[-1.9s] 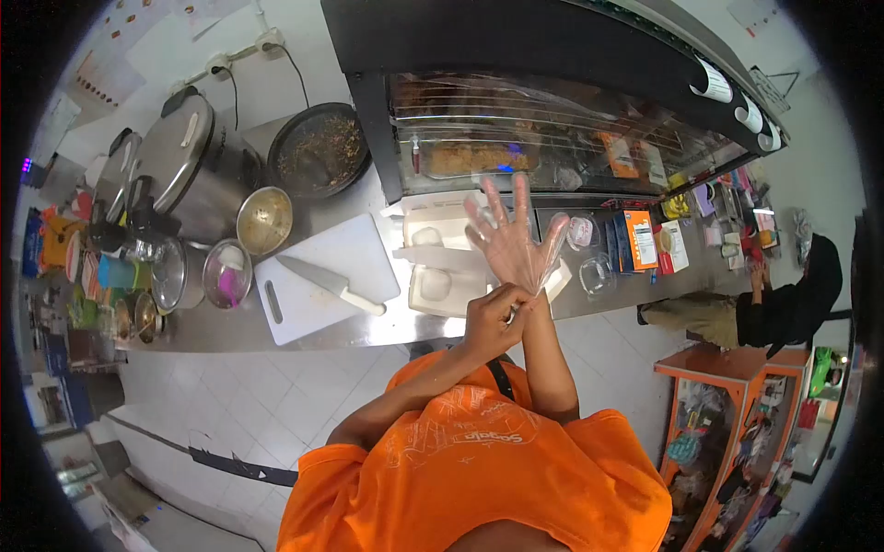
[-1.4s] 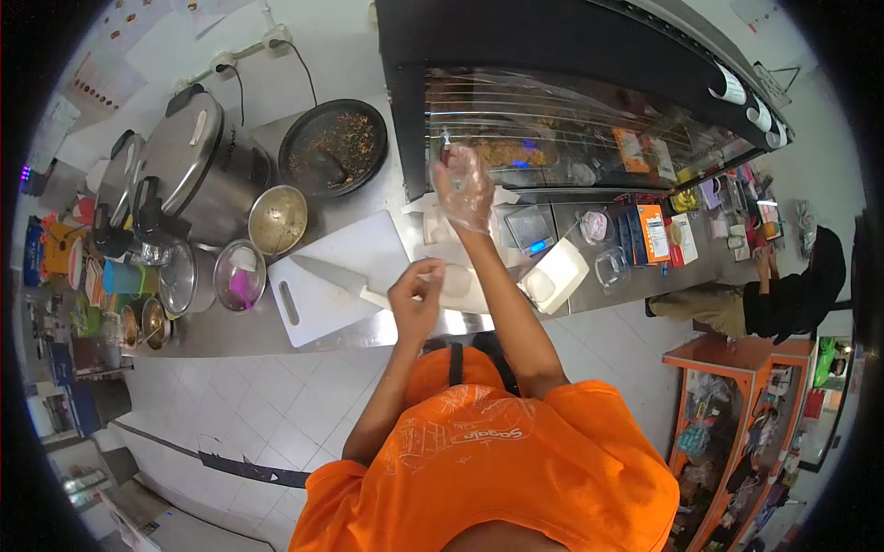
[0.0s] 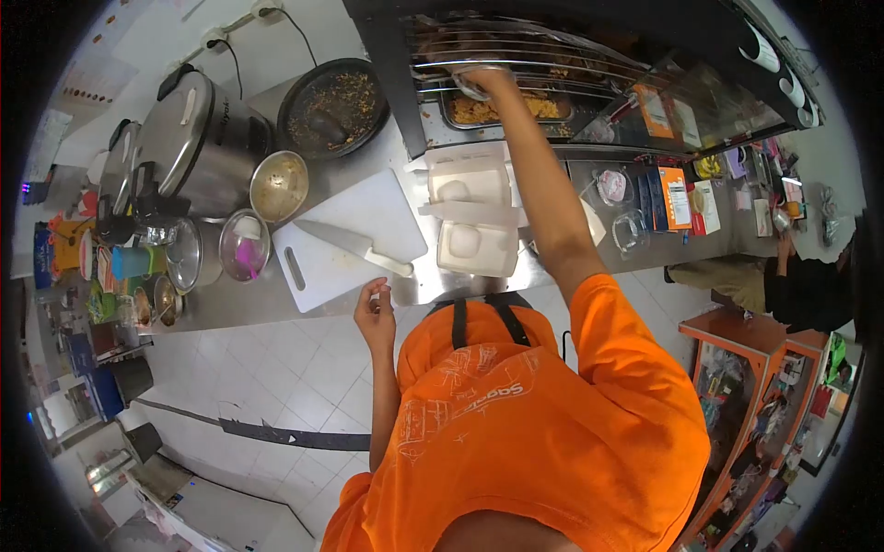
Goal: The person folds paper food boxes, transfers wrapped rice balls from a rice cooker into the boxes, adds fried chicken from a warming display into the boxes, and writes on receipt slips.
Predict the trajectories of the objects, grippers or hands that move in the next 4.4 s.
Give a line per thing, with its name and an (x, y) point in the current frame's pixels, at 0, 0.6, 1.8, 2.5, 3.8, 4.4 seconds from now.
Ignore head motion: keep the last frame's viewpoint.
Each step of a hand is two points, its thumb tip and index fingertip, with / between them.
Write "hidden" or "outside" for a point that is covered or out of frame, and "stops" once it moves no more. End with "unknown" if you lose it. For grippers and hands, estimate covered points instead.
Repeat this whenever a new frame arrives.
black stone pestle: (327, 128) (327, 128) (327, 128) (327, 128) (341, 204) (483, 243)
left hand: (386, 288)/(385, 281) (442, 245)/(435, 238) (426, 259)/(420, 252) (433, 247)/(425, 244) (338, 327)/(342, 328) (363, 321)/(366, 324)
right hand: (443, 62)/(458, 53) (475, 236)/(484, 226) (436, 67)/(449, 59) (584, 235)/(581, 219) (330, 222)/(353, 180) (492, 253)/(492, 229)

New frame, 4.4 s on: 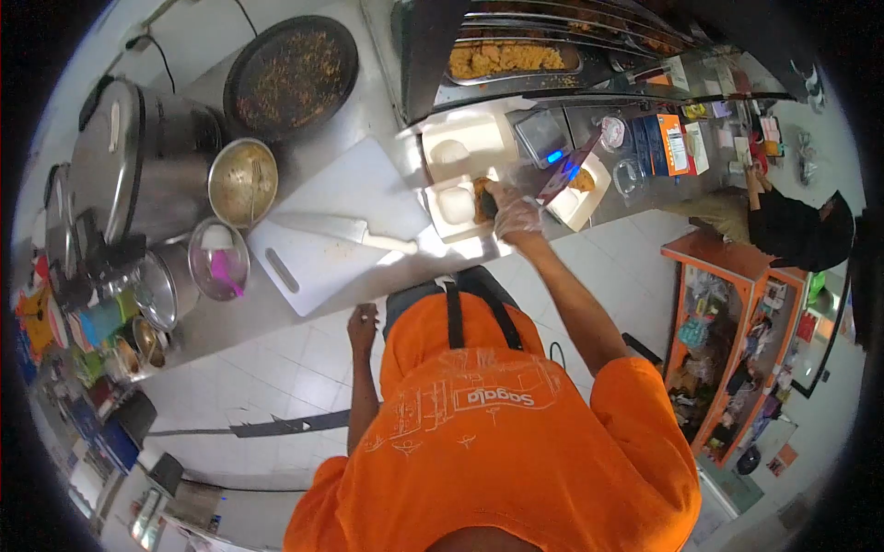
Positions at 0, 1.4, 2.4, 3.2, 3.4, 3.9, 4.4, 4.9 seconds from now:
black stone pestle: (489, 204) (623, 186) (571, 193) (365, 113) (286, 98) hidden hidden hidden
sliding glass door: (686, 84) (686, 84) (686, 84) (693, 79) (694, 77) (699, 74) (635, 55) (635, 55)
left hand: (372, 309)/(374, 310) (434, 330)/(434, 325) (440, 338)/(435, 329) (374, 353)/(373, 346) (387, 355)/(386, 350) (414, 302)/(413, 301) (488, 299)/(484, 297) (498, 284)/(493, 281)
right hand: (500, 215)/(497, 189) (622, 209)/(625, 177) (591, 192)/(581, 169) (293, 115)/(301, 88) (324, 124)/(323, 113) (636, 76)/(642, 74) (725, 99)/(729, 96) (735, 99)/(749, 101)

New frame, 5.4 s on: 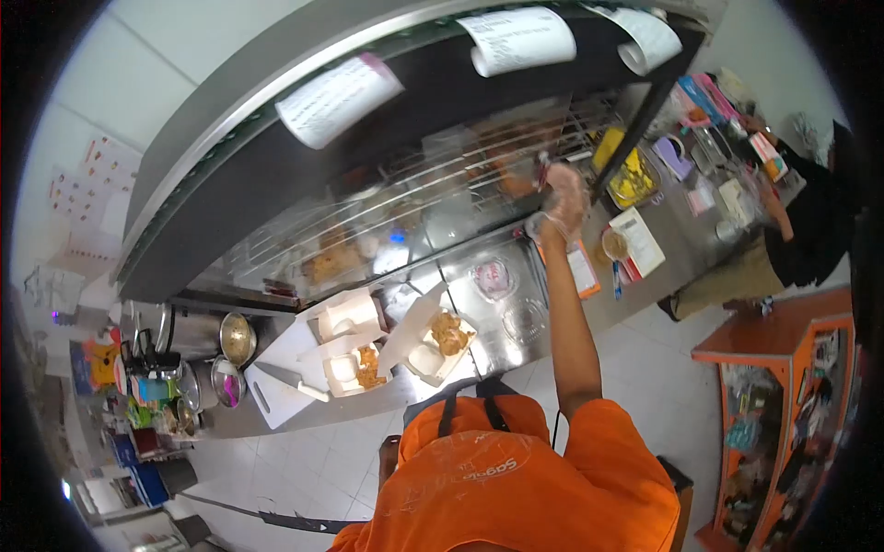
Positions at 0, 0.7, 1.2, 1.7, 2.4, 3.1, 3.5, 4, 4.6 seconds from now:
metal tray of fried chicken: hidden (528, 177) (528, 177) (528, 177) (521, 182) (524, 189) (512, 197) (520, 232) (522, 245)
sliding glass door: (477, 179) (401, 223) (401, 221) (401, 221) (401, 221) (380, 225) (339, 238) (348, 237) (348, 237)
left hand: (402, 438)/(398, 434) (407, 433)/(407, 431) (391, 419)/(396, 422) (516, 85)/(487, 57) (502, 79)/(488, 94) (472, 197)/(465, 213) (433, 212)/(429, 228) (482, 303)/(476, 301) (493, 319)/(490, 322)
right hand: (558, 181)/(563, 168) (472, 159)/(479, 136) (534, 169)/(533, 161) (531, 233)/(530, 226) (506, 200)/(505, 201) (503, 218)/(515, 208) (514, 222)/(522, 222) (565, 288)/(566, 292) (480, 215)/(473, 204)

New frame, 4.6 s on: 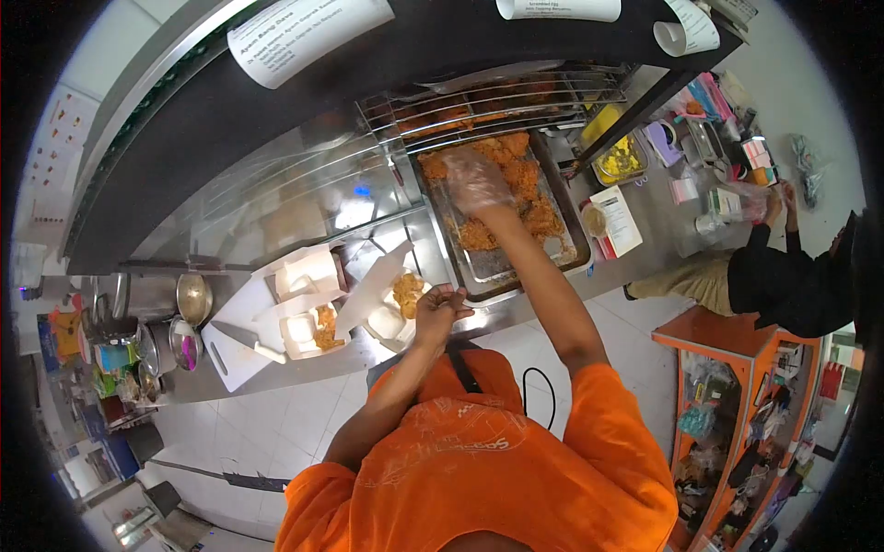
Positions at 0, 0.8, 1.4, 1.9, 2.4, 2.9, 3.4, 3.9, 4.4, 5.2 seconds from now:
reddish fried chicken piece: hidden hidden (519, 174) (538, 176) (554, 193) (565, 207) (531, 233) (388, 295) (320, 277) (326, 276)
metal tray of fried chicken: (503, 214) (496, 215) (502, 215) (503, 211) (498, 181) (489, 160) (471, 154) (471, 154) hidden hidden
sliding glass door: (311, 186) (311, 186) (311, 186) (311, 186) (311, 186) (311, 186) (311, 186) (311, 186) (311, 186) (433, 150)
left hand: (461, 288)/(458, 290) (463, 291)/(459, 292) (465, 292)/(460, 292) (469, 288)/(464, 289) (454, 236)/(452, 232) (451, 197)/(458, 191) (454, 274)/(462, 259) (329, 379)/(332, 364) (263, 390)/(264, 375) (267, 373)/(270, 364)
right hand: (457, 175)/(451, 162) (466, 185)/(471, 175) (526, 183)/(521, 167) (557, 172)/(544, 154) (568, 191)/(561, 167) (579, 204)/(572, 182) (539, 240)/(529, 209) (363, 304)/(362, 275) (302, 279)/(299, 263) (469, 154)/(498, 159)

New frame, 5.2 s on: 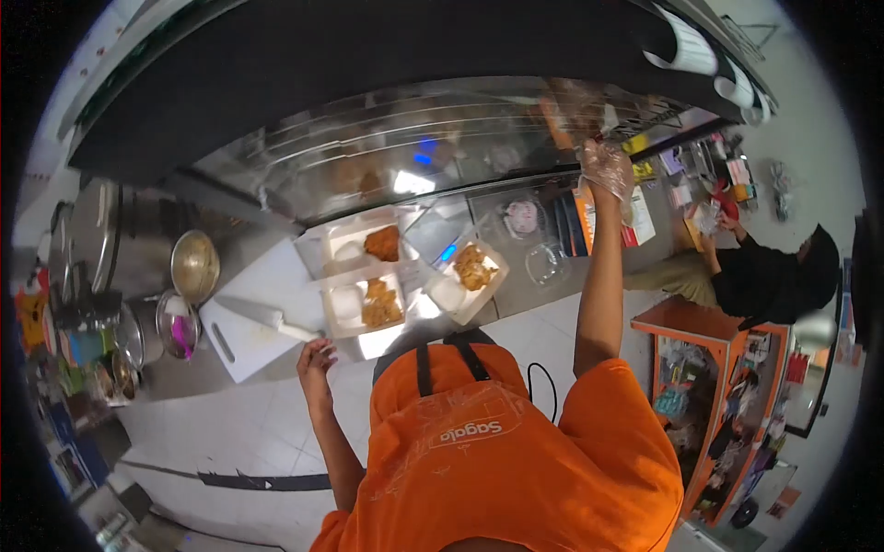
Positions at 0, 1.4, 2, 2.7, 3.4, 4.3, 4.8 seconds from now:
golden fried chicken piece: (472, 268) (472, 268) (472, 268) (473, 272) (448, 290) stops
open paper food box with rice: (463, 280) (463, 280) (463, 280) (462, 282) (434, 293) stops
receipt slip with pink edge: (687, 46) (687, 46) (687, 46) (687, 46) (687, 46) (423, 228) (342, 248)
sliding glass door: (518, 131) (548, 127) stops
left hand: (322, 354)/(326, 343) (329, 310)/(297, 309) (198, 221)/(184, 230) (265, 318)/(263, 307) (450, 372)/(446, 369) (424, 371)/(431, 367) (390, 376)/(406, 379)
right hand: (588, 144)/(600, 153) (352, 357)/(324, 326) (403, 356)/(389, 338) (497, 266)/(498, 255) (611, 196)/(600, 178) (484, 230)/(465, 225) (360, 250)/(362, 246)

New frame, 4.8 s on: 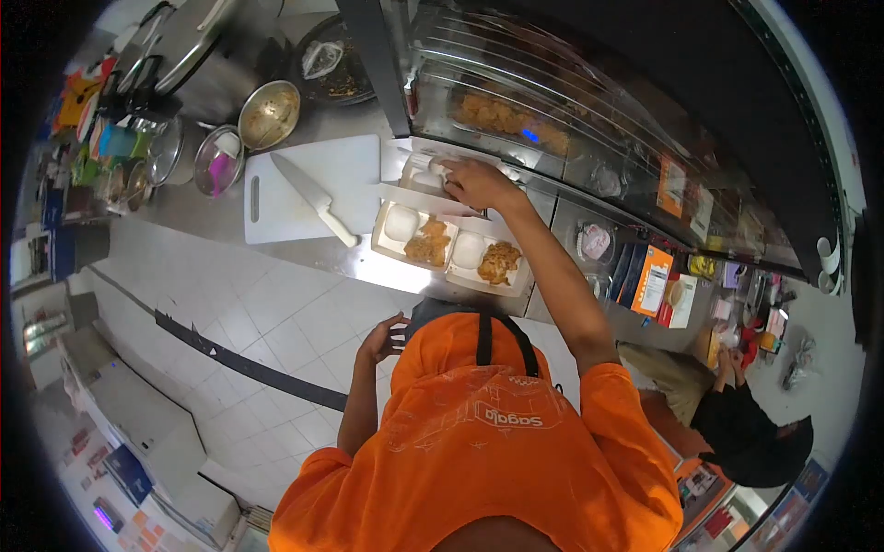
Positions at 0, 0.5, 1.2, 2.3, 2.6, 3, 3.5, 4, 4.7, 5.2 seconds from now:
white receipt slip: (827, 254) (827, 254) (521, 252) hidden hidden hidden hidden hidden hidden hidden
round plastic cup with pink print: (594, 243) (594, 243) (594, 243) (581, 259) (573, 280) (590, 291) (604, 297) (604, 297) (604, 297) hidden
clear plastic container: (591, 294) (591, 294) (591, 294) (586, 299) (587, 274) (578, 237) (578, 237) (578, 237) (578, 237) hidden
white and red food box: (680, 301) (680, 301) (680, 301) (680, 301) (680, 301) (680, 301) (680, 299) (708, 313) (717, 316) (717, 316)
small cup of brown sauce: (673, 293) (673, 293) (673, 293) (673, 293) (673, 293) (673, 293) (673, 293) (673, 293) (706, 315) (707, 317)
orange food box with receipt: (653, 282) (653, 282) (653, 282) (653, 282) (653, 282) (653, 282) (653, 282) (653, 282) (654, 280) (638, 273)
left hand: (402, 313)/(412, 324) (407, 303)/(411, 308) (405, 321)/(409, 326) (582, 254)/(574, 231) (563, 270)/(553, 250) (580, 294)/(554, 285) (583, 300)/(556, 289) (622, 310)/(619, 295) (650, 289)/(641, 280) (633, 261)/(633, 268)
right hand: (451, 184)/(454, 181) (812, 289)/(810, 266) (530, 270)/(529, 258) (600, 315)/(609, 319) (616, 305)/(623, 297) (641, 323)/(647, 309) (680, 320)/(701, 309) (697, 323)/(716, 311) (702, 314)/(716, 307) (659, 278)/(646, 267)

